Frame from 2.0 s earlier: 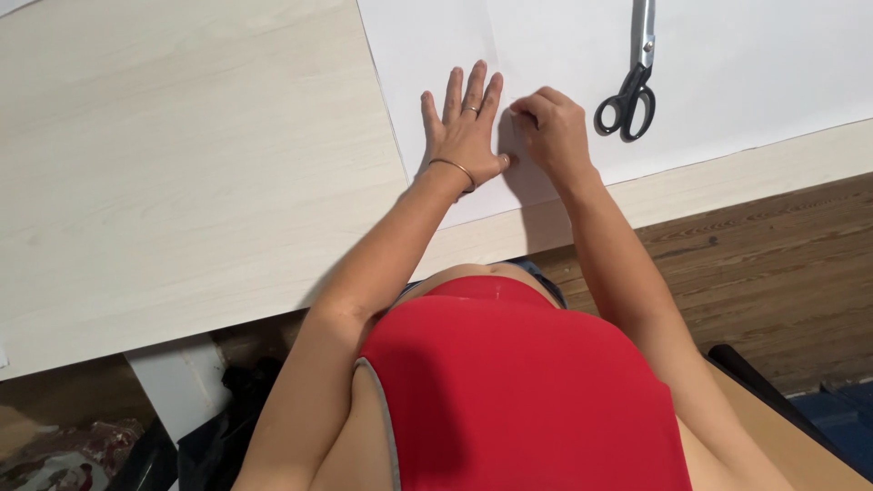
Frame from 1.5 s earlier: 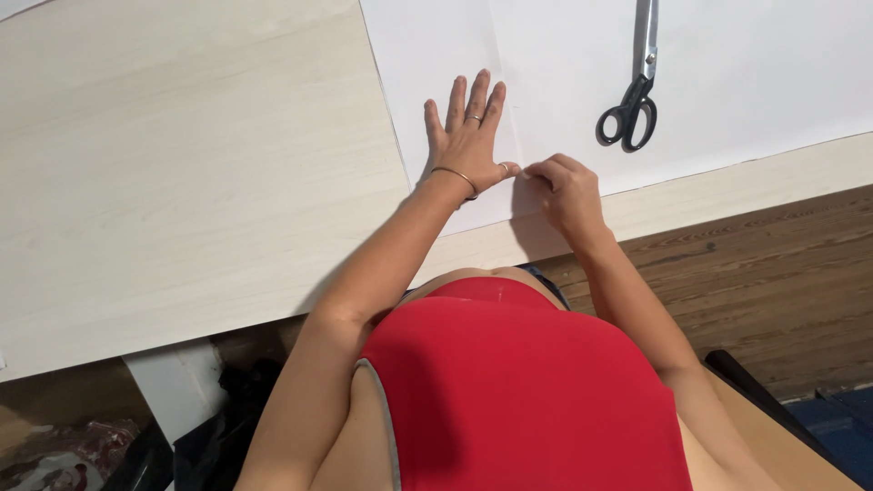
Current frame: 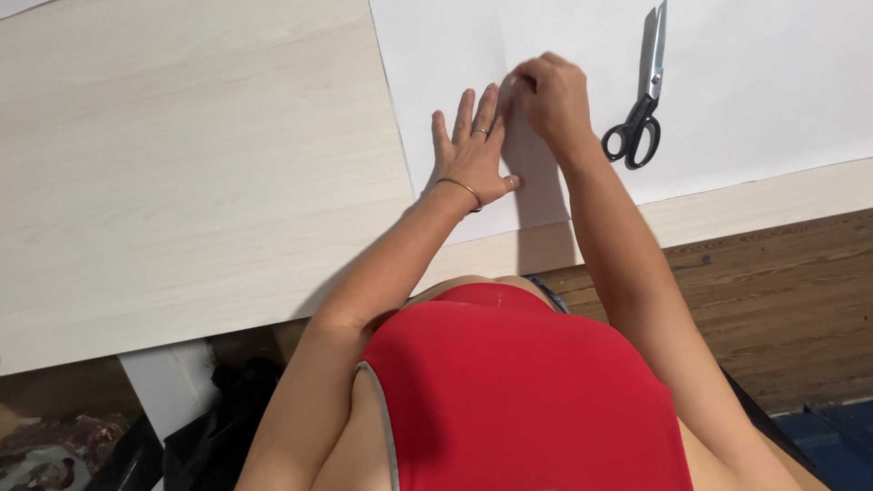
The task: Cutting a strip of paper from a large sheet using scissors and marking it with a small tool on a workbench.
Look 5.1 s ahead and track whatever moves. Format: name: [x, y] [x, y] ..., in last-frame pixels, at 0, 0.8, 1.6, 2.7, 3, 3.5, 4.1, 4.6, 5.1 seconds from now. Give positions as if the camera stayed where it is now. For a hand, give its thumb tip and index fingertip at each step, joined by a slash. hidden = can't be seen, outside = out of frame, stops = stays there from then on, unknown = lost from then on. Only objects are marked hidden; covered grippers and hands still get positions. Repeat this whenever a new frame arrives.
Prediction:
small white chalk piece: [514, 78] [548, 137] [507, 55] [503, 48] [510, 93] [502, 34] [541, 85] [506, 45] [497, 59]
left hand: [520, 184]/[505, 109] [517, 145]/[501, 76] [503, 116]/[500, 41] [501, 122]/[492, 43] [497, 123]/[493, 43] [504, 127]/[491, 51] [498, 63]/outside [496, 62]/outside [488, 65]/outside
right hand: [525, 79]/[516, 74] [551, 142]/[550, 132] [518, 61]/[508, 58] [512, 48]/[508, 50] [522, 91]/[514, 91] [512, 30]/[507, 32] [541, 86]/[539, 83] [517, 48]/[510, 40] [509, 57]/[503, 53]

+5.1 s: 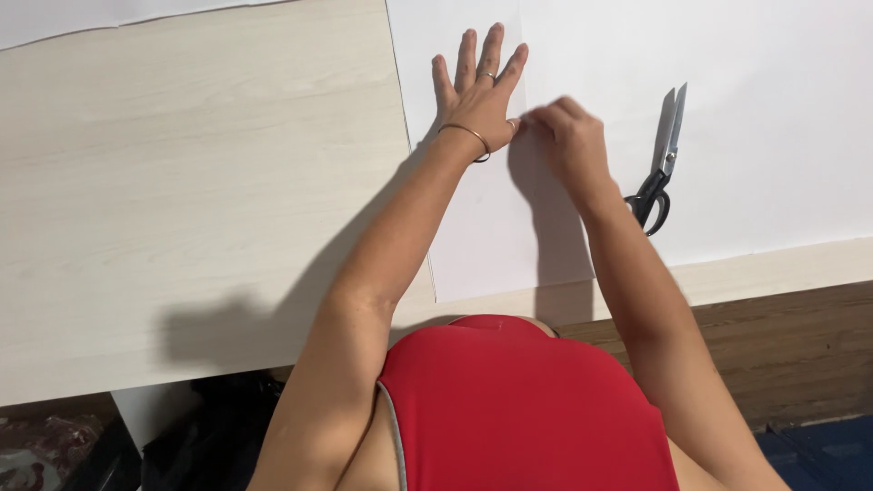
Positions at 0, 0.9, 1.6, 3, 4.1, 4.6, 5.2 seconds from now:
small white chalk piece: [524, 120] [530, 85] [523, 73] [514, 14] outside outside outside
left hand: [514, 125]/[521, 49] [510, 123]/[520, 39] [509, 79]/[514, 47] [499, 77]/outside [492, 79]/outside [506, 88]/[495, 27] [507, 78]/[499, 15]
right hand: [536, 119]/[530, 116] [545, 88]/[533, 83] [534, 75]/[530, 65] [527, 13]/[517, 7] outside outside outside

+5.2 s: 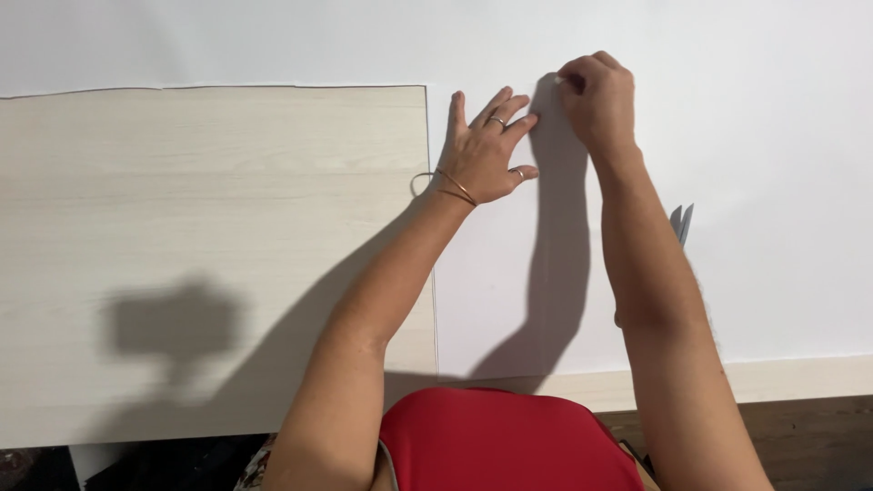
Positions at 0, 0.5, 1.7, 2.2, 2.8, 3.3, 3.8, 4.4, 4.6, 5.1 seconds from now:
small white chalk piece: [558, 79] [532, 81] [465, 78] [484, 81] [428, 74] [507, 68] [614, 266] [609, 365] [510, 376] [354, 365]
white rectangular paper template: [488, 235] [488, 235] [488, 235] [488, 235] [488, 235] [488, 235] [489, 227] [178, 271] outside outside
left hand: [533, 170]/[532, 117] [524, 160]/[522, 137] [518, 147]/[524, 114] [513, 155]/[510, 144] [519, 137]/[528, 87] [515, 146]/[529, 127] [475, 115]/[461, 69] [106, 375]/[101, 371] outside [62, 435]/[49, 430]
right hand: [569, 81]/[560, 74] [536, 83]/[531, 77] [470, 76]/[463, 69] [481, 80]/[479, 73] [434, 66]/[422, 67] [509, 64]/[504, 57] [617, 269]/[620, 264] [615, 390]/[626, 389] [510, 414]/[505, 396] [331, 407]/[329, 389]

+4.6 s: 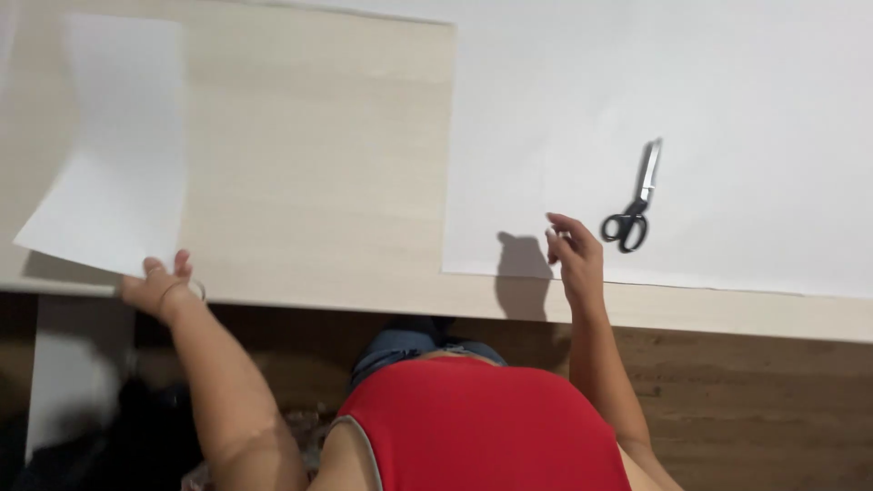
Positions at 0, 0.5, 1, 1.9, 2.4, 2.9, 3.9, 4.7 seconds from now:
black-handled scissors: [641, 203] [641, 203] [641, 203] [641, 203] [641, 203] [697, 256] [575, 327] [577, 322]
small white chalk piece: [551, 230] [426, 195] [293, 148] [156, 33] stops
white rectangular paper template: [120, 150] [163, 89] [190, 72] [223, 90] [207, 90] stops
left hand: [157, 256]/[144, 255] [165, 193]/[155, 189] [128, 167]/[135, 166] [183, 192]/[182, 219] [404, 211]/[416, 209] [502, 242]/[512, 233] [506, 251]/[515, 216] [507, 251]/[514, 215]
right hand: [551, 233]/[550, 218] [405, 200]/[409, 185] [262, 141]/[266, 128] [372, 135]/[373, 128] [668, 270]/[675, 266] [689, 272]/[713, 260] [558, 360]/[581, 335] [560, 352]/[584, 329]

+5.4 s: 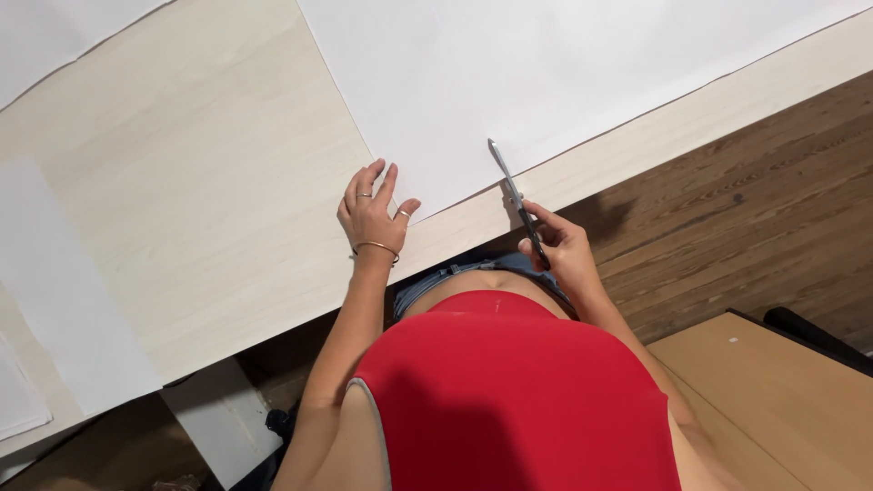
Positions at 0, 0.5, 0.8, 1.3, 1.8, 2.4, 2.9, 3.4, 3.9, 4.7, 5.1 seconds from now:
black-handled scissors: [518, 202] [508, 177] [503, 164] [494, 148] [482, 130] [476, 111] [467, 96] [462, 90] [461, 79] [444, 46] [439, 35]
left hand: [419, 203]/[394, 169] [418, 200]/[393, 166] [418, 198]/[392, 163] [417, 198]/[391, 163] [418, 202]/[392, 169] [419, 204]/[393, 169] [420, 204]/[393, 170] [403, 192]/[393, 172] [396, 192]/[396, 174] stops
right hand: [515, 245]/[523, 203] [506, 219]/[513, 179] [500, 210]/[506, 169] [490, 191]/[497, 153] [478, 173]/[486, 138] [475, 157]/[483, 122] [463, 140]/[475, 103] [459, 129]/[467, 94] [457, 119]/[466, 85] [445, 88]/[453, 55] [442, 73]/[450, 43]

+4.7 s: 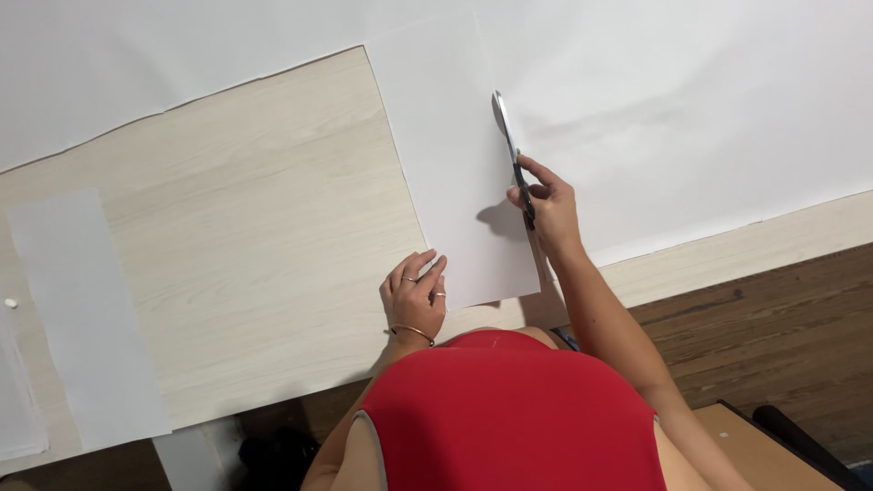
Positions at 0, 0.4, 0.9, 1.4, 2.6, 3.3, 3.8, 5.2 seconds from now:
black-handled scissors: [516, 160] [512, 147] [513, 138] [508, 128] [497, 98] [496, 86] [493, 77] [565, 200]
left hand: [439, 278]/[445, 261] [438, 278]/[446, 261] [439, 279]/[447, 262] [439, 279]/[446, 262] [435, 279]/[444, 262] [436, 280]/[446, 262] [436, 282]/[447, 264] [442, 296]/[443, 274]
right hand: [508, 193]/[519, 163] [507, 178]/[518, 151] [503, 166]/[516, 140] [498, 154]/[511, 128] [487, 121]/[499, 97] [486, 107]/[500, 85] [485, 96]/[497, 77] [575, 221]/[573, 194]

